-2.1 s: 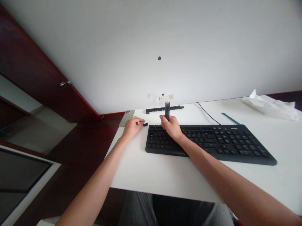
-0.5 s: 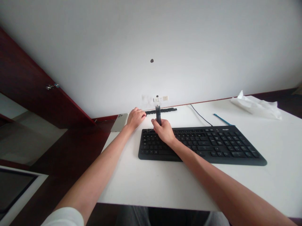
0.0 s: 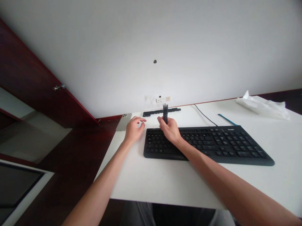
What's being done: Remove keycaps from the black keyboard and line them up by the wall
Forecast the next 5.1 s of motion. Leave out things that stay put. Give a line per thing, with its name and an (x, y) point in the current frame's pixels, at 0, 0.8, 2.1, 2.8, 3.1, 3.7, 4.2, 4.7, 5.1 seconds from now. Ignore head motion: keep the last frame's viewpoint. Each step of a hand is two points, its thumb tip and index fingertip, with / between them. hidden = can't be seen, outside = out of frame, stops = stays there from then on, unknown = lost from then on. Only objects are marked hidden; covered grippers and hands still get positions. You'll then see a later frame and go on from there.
black keycap puller: (165, 115) (157, 125) (151, 125) (155, 125) (155, 125) (154, 128) (161, 121) (161, 120) (158, 123)
left hand: (142, 123)/(146, 122) (151, 135)/(155, 137) (152, 139)/(150, 140) (154, 140)/(152, 140) (154, 141)/(153, 139) unknown
right hand: (158, 117)/(163, 127) (152, 126)/(161, 132) (149, 130)/(154, 136) (148, 132)/(153, 136) (147, 132)/(153, 139) (151, 132)/(157, 136) (153, 123)/(159, 131) (154, 125)/(161, 131) (154, 129)/(156, 134)

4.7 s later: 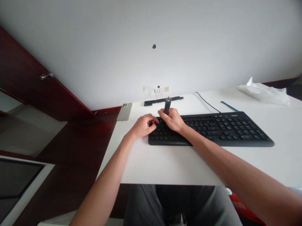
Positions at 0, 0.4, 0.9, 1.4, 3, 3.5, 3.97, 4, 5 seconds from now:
black keycap puller: (167, 107) (163, 111) (161, 111) (158, 114) (174, 101) (178, 100) stops
black keycap: hidden hidden hidden hidden (147, 114) (150, 113) (159, 106) stops
left hand: (153, 124)/(158, 123) (155, 126)/(158, 126) (158, 127)/(158, 126) (156, 125)/(158, 125) (148, 117)/(148, 114) (151, 114)/(152, 114) (157, 108)/(157, 109) (157, 107)/(157, 109) (154, 105)/(155, 102)
right hand: (159, 112)/(167, 118) (159, 117)/(161, 122) (159, 118)/(160, 123) (157, 120)/(163, 124) (166, 109)/(167, 113) (167, 106)/(169, 110) unknown

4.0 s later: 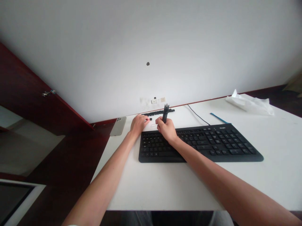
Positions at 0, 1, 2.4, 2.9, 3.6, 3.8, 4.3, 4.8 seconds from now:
left hand: (149, 121)/(149, 122) (146, 119)/(146, 115) (137, 123)/(138, 124) (136, 123)/(137, 123) (137, 123)/(140, 121) (137, 123)/(139, 120) (140, 116)/(142, 116) (148, 117)/(149, 117)

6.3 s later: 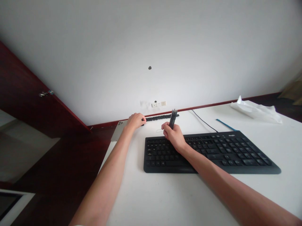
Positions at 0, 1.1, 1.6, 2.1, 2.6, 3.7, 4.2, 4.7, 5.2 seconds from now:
black keycap puller: (173, 120) (171, 123) (167, 127) (165, 127) (163, 130) (161, 135) (163, 132) (162, 132) (158, 139)
left hand: (144, 122)/(145, 123) (148, 140)/(153, 142) (150, 141)/(155, 147) (154, 144)/(158, 149) (153, 146)/(157, 149) stops
right hand: (163, 126)/(163, 130) (161, 124)/(162, 131) (159, 130)/(161, 135) (157, 132)/(163, 138) (157, 135)/(162, 141) (156, 140)/(161, 145) (155, 140)/(161, 145) (159, 137)/(162, 143) (160, 141)/(162, 145)

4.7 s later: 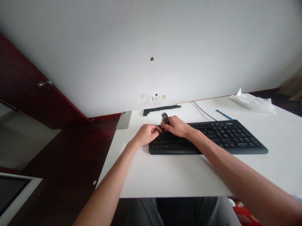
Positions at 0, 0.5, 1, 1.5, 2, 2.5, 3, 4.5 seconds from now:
black keycap puller: (166, 119) (162, 126) (163, 126) (165, 120) (167, 123) (166, 119) (167, 122) (160, 120)
left hand: (156, 133)/(161, 133) (157, 133)/(161, 135) (155, 132)/(157, 135) (157, 132)/(158, 136) (158, 134)/(154, 138) (158, 135)/(158, 135) stops
right hand: (163, 125)/(166, 130) (164, 128)/(166, 131) (161, 129)/(164, 131) (155, 124)/(162, 130) (155, 127)/(162, 132) (157, 122)/(161, 129) (155, 128)/(158, 129) (161, 132)/(162, 129)

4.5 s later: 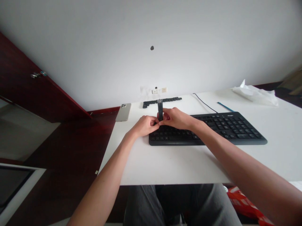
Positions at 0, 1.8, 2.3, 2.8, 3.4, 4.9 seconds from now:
black keycap puller: (160, 111) hidden (165, 125) (170, 123) (173, 112) (178, 105)

